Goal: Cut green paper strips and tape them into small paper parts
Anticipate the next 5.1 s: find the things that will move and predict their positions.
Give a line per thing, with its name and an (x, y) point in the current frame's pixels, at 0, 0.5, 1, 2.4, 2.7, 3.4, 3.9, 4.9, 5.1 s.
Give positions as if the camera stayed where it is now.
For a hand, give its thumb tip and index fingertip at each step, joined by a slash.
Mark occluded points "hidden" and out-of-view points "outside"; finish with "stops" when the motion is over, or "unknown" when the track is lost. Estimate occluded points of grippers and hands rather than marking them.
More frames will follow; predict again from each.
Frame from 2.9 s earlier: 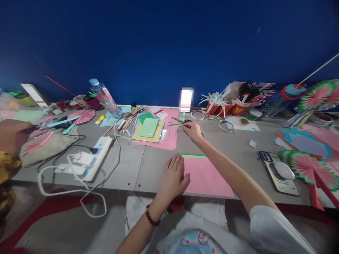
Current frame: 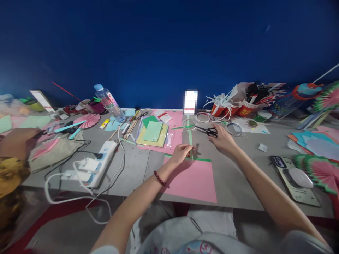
light green paper strip: (191, 142) (190, 143) (190, 145) hidden hidden (181, 140) (185, 141) (195, 152) (194, 150)
black-handled scissors: (208, 131) (212, 131) (219, 136) stops
white tape roll: (188, 123) (188, 123) (191, 126) (197, 136) (198, 139) (195, 147) (194, 139) (200, 136) (199, 136)
right hand: (208, 136)/(210, 124) (209, 136)/(210, 129) (195, 131)/(193, 132) (196, 141)/(195, 131) (199, 138)/(198, 135) (200, 139)/(197, 148) (192, 147)/(187, 141) (195, 146)/(190, 139) (195, 149)/(189, 140)

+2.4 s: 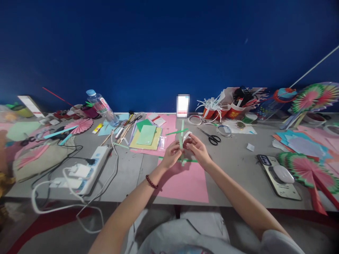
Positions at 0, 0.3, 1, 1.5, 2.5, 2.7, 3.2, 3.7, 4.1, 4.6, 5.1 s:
pink paper sheet with green edge: (182, 180) (182, 180) (182, 180) (182, 180) (182, 180) (182, 180) (182, 180) (182, 180) (182, 180) (182, 180) (195, 171)
light green paper strip: hidden hidden (173, 143) (177, 143) (187, 154) (187, 152) (185, 151) (181, 147) (178, 145) (190, 175) (190, 165)
white tape roll: (187, 139) (188, 141) (185, 150) (184, 142) (191, 139) (190, 138) (191, 130) (189, 126) (187, 126) (193, 119) (197, 125)
right hand: (188, 144)/(187, 133) (191, 141)/(190, 137) (191, 142)/(189, 150) (184, 150)/(179, 144) (188, 149)/(183, 141) (188, 151)/(182, 143) (188, 150)/(180, 141) (184, 148)/(180, 146) (187, 144)/(185, 146) (197, 135)/(193, 132) (198, 139)/(195, 135)

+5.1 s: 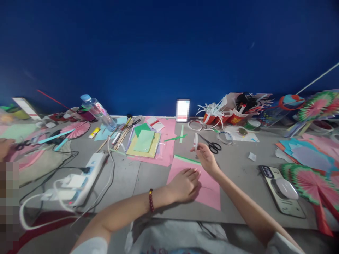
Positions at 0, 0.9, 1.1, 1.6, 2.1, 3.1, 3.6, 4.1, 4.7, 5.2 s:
pink paper sheet with green edge: (194, 182) (189, 165) stops
light green paper strip: (188, 178) (190, 160) (190, 163) (194, 171) (169, 155) (183, 139) (173, 127) (175, 132) (177, 138) (179, 141)
white tape roll: (196, 142) (197, 143) (201, 144) (204, 142) (185, 155) (191, 152) (187, 146) (197, 139) (194, 130) (194, 127)
left hand: (198, 186)/(200, 177) (188, 166)/(194, 159) (188, 167)/(194, 163) (193, 174)/(198, 173) (169, 152)/(173, 159) (187, 139)/(187, 149) (175, 126)/(176, 133) (178, 132)/(177, 133) (181, 132)/(179, 135) (183, 137)/(182, 140)
right hand: (197, 150)/(195, 145) (200, 153)/(197, 153) (202, 155)/(199, 153) (208, 153)/(202, 152) (197, 163)/(189, 162) (192, 155)/(194, 140) (183, 140)/(185, 142) (195, 131)/(196, 134) (194, 126)/(197, 126) (186, 131)/(194, 123)

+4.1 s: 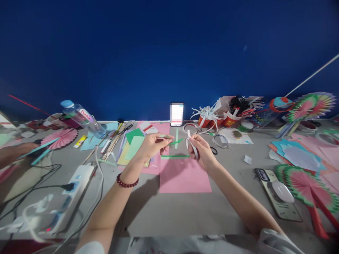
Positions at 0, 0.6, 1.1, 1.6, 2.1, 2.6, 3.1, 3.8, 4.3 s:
light green paper strip: (169, 141) (171, 147) (173, 150) (177, 153) (182, 134) (176, 137) (174, 130) (169, 135) (175, 142)
white tape roll: (192, 147) (189, 139) (189, 134) (190, 135) (203, 128) (193, 132) (206, 127) (184, 158) (187, 158)
left hand: (172, 141)/(172, 142) (176, 141)/(173, 143) (178, 146)/(177, 148) (181, 149)/(179, 152) (172, 137)/(171, 138) (164, 131)/(162, 131) (162, 130)/(162, 129) (168, 136)/(167, 135) (173, 139)/(174, 138)
right hand: (190, 139)/(192, 141) (189, 135)/(192, 134) (181, 139)/(189, 130) (183, 140)/(191, 130) (193, 131)/(203, 125) (188, 135)/(195, 129) (201, 127)/(203, 127) (191, 149)/(193, 150) (180, 146)/(183, 150)

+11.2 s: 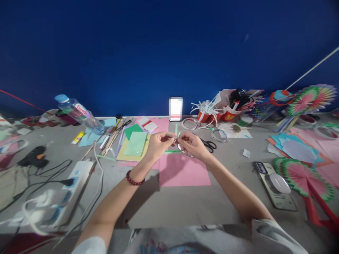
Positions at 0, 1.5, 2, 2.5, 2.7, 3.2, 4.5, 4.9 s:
white tape roll: (185, 147) (205, 144) (205, 144) (204, 145) (193, 147) (184, 151) (183, 154) (183, 154)
left hand: (177, 138)/(176, 137) (188, 161)/(186, 153) (187, 161)/(184, 155) (185, 149)/(182, 140) (181, 141)/(181, 138) (174, 135)/(173, 140) stops
right hand: (178, 139)/(180, 143) (201, 153)/(198, 152) (202, 153)/(198, 152) (198, 145)/(196, 145) (188, 138)/(190, 139) (178, 138)/(178, 141) stops

